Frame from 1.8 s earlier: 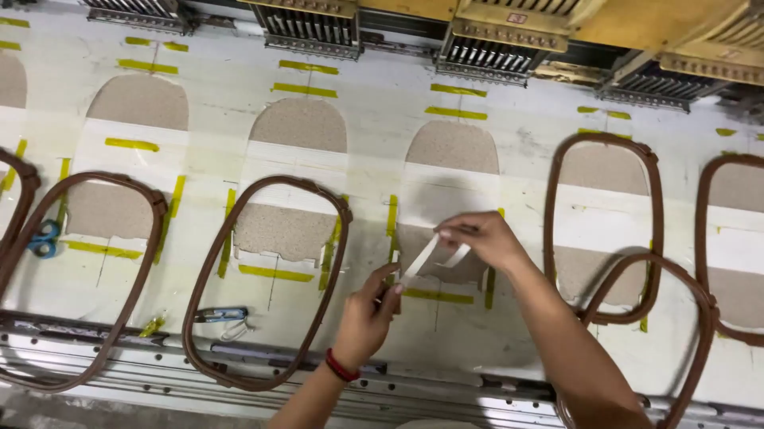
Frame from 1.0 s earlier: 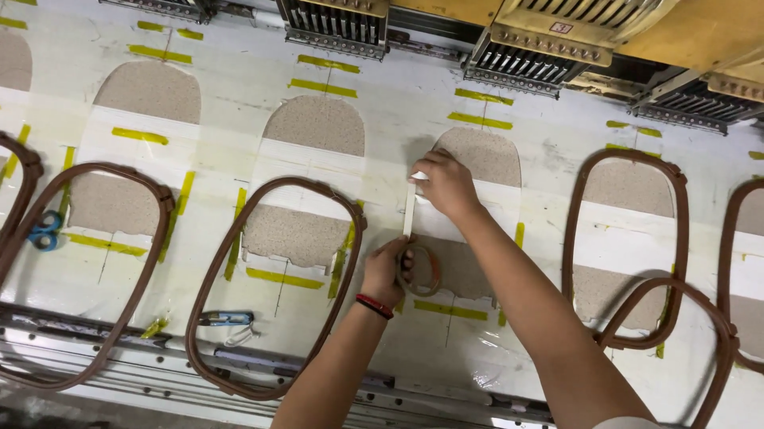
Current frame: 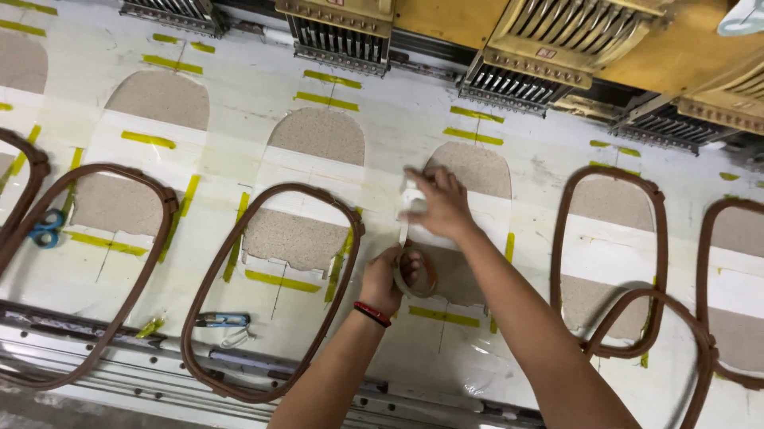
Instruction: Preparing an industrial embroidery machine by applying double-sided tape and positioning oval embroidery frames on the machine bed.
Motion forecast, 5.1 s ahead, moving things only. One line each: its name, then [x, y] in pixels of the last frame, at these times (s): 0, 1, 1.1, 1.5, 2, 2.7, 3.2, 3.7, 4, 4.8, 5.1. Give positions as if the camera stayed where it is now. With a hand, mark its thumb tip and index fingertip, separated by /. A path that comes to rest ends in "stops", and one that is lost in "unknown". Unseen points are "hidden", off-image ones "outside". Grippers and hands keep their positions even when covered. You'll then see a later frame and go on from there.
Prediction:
roll of double-sided tape: [417, 272] [408, 273] [402, 271] [354, 328] [470, 334] [554, 348] [541, 397] [491, 388] [489, 381] [501, 395] [500, 394]
left hand: [399, 248]/[411, 248] [396, 246]/[398, 242] [392, 255]/[395, 251] [376, 353]/[400, 337] [480, 357]/[513, 362] [553, 386]/[588, 355] [558, 426]/[551, 368] [508, 386]/[510, 381] [508, 397]/[509, 394] [503, 389]/[505, 399] [508, 388]/[507, 400]
right hand: [402, 219]/[407, 173] [444, 249]/[409, 231] [448, 244]/[410, 231] [447, 325]/[430, 292] [533, 388]/[539, 348] [687, 420]/[709, 387] [555, 393]/[554, 394] [528, 407]/[527, 405] [522, 409]/[527, 409] [522, 399]/[522, 401] [519, 402]/[525, 407]

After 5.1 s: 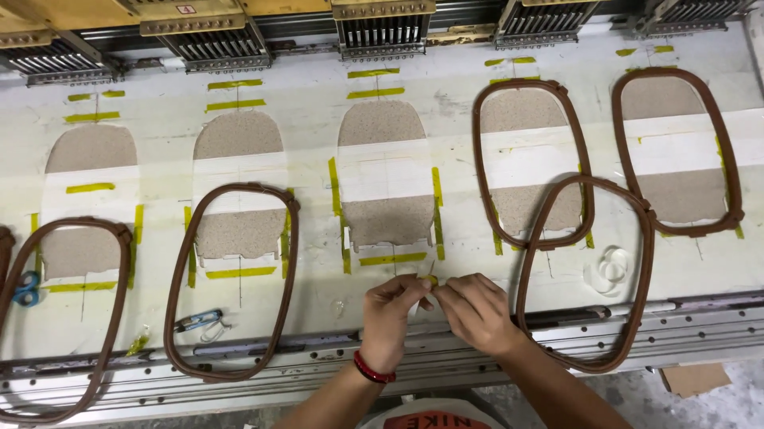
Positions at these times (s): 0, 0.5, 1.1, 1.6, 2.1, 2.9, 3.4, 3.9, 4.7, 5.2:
roll of double-sided tape: [423, 290] [433, 287] [457, 285] [458, 247] [459, 246] [458, 243] [456, 246] [436, 247] [325, 292] [393, 308]
left hand: [429, 283]/[430, 293] [430, 277]/[433, 290] [448, 266]/[465, 262] [440, 221]/[452, 217] [438, 221]/[450, 217] [437, 219]/[451, 214] [440, 212]/[451, 219] [428, 219]/[441, 218] [345, 306]/[363, 278] [405, 317]/[420, 300]
right hand: [438, 290]/[439, 290] [445, 296]/[450, 295] [477, 222]/[478, 225] [433, 145]/[433, 143] [431, 161]/[428, 139] [430, 148]/[431, 145] [439, 226]/[439, 220] [463, 200]/[434, 193] [531, 267]/[528, 247] [449, 313]/[437, 277]

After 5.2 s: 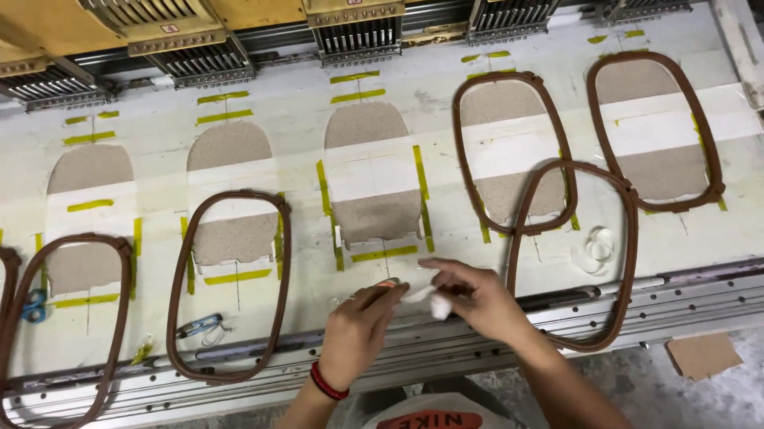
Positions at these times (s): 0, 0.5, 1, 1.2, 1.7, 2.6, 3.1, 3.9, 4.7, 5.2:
roll of double-sided tape: [380, 296] [389, 311] [400, 312] [390, 301] [389, 292] [406, 294] [397, 293] [394, 300] [221, 308] [226, 305]
brown oval embroidery frame: [572, 255] [572, 255] [572, 255] [572, 255] [572, 255] [572, 255] [572, 255] [572, 255] [571, 254] [575, 224]
left hand: [392, 304]/[405, 286] [397, 319]/[410, 300] [404, 300]/[410, 307] [394, 289]/[392, 311] [410, 294]/[407, 303] [416, 292]/[406, 310] [408, 296]/[392, 324] [394, 293]/[382, 321] [281, 294]/[260, 280] [318, 375]/[317, 329]
right hand: [436, 299]/[423, 265] [432, 298]/[430, 291] [425, 306]/[417, 300] [434, 299]/[429, 293] [415, 295]/[415, 294] [414, 300]/[417, 300] [406, 302]/[412, 307] [408, 307]/[405, 305] [615, 280]/[637, 287] [639, 247]/[632, 232]

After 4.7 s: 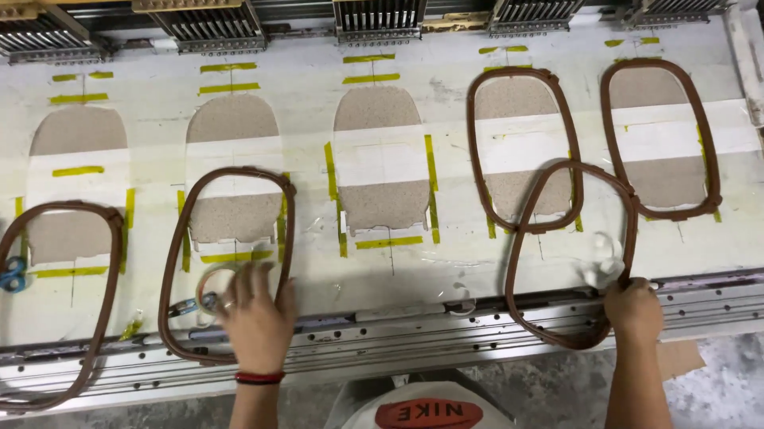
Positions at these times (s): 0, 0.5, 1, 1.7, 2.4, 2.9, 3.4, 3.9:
brown oval embroidery frame: [572, 254] [587, 225] [530, 217] [505, 210] [468, 189] [380, 155] stops
left hand: [290, 279]/[269, 263] [349, 365]/[347, 318] outside/[422, 401] [377, 257]/[375, 259] [395, 295]/[399, 293] [339, 193]/[323, 175] [341, 188]/[327, 176] [341, 187]/[327, 174]
right hand: [616, 281]/[635, 289] [653, 251]/[647, 236] [594, 236]/[587, 217] [571, 235]/[563, 213] [531, 208]/[521, 187] [431, 172]/[436, 145] stops

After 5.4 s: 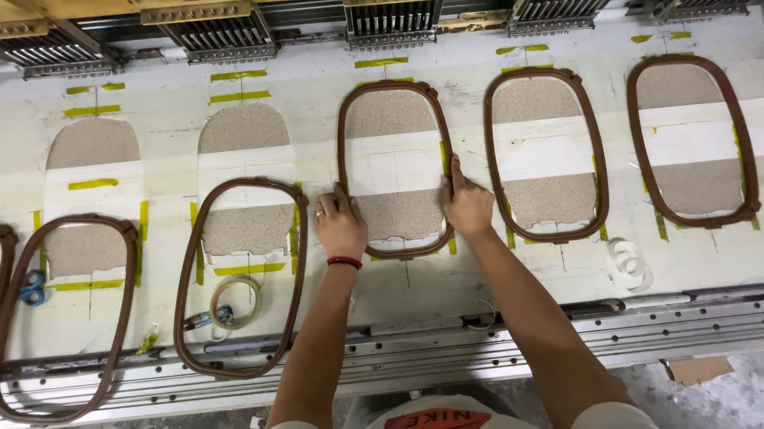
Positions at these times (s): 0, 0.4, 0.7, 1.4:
right hand: [444, 180]/[454, 158] [436, 180]/[449, 157] [510, 82]/[523, 103] [455, 0]/outside

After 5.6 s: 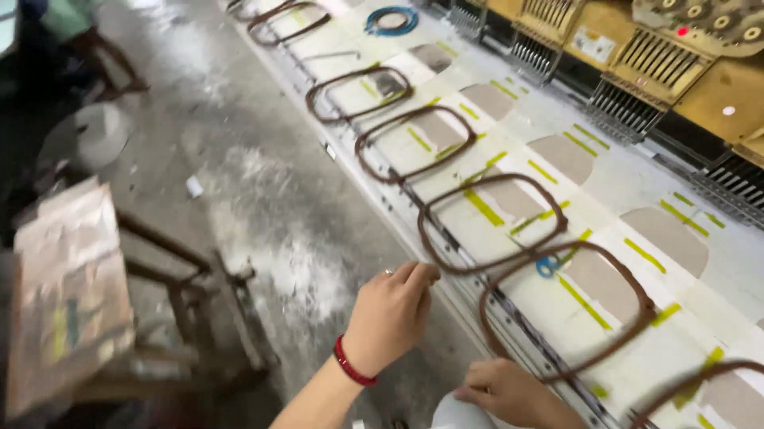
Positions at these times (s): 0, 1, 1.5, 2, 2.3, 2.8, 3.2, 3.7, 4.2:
hooked metal rod: [328, 56] hidden hidden outside outside outside outside outside outside
right hand: [461, 400]/[471, 404] [378, 169]/[380, 170] [364, 229]/[370, 226] outside outside outside outside outside outside

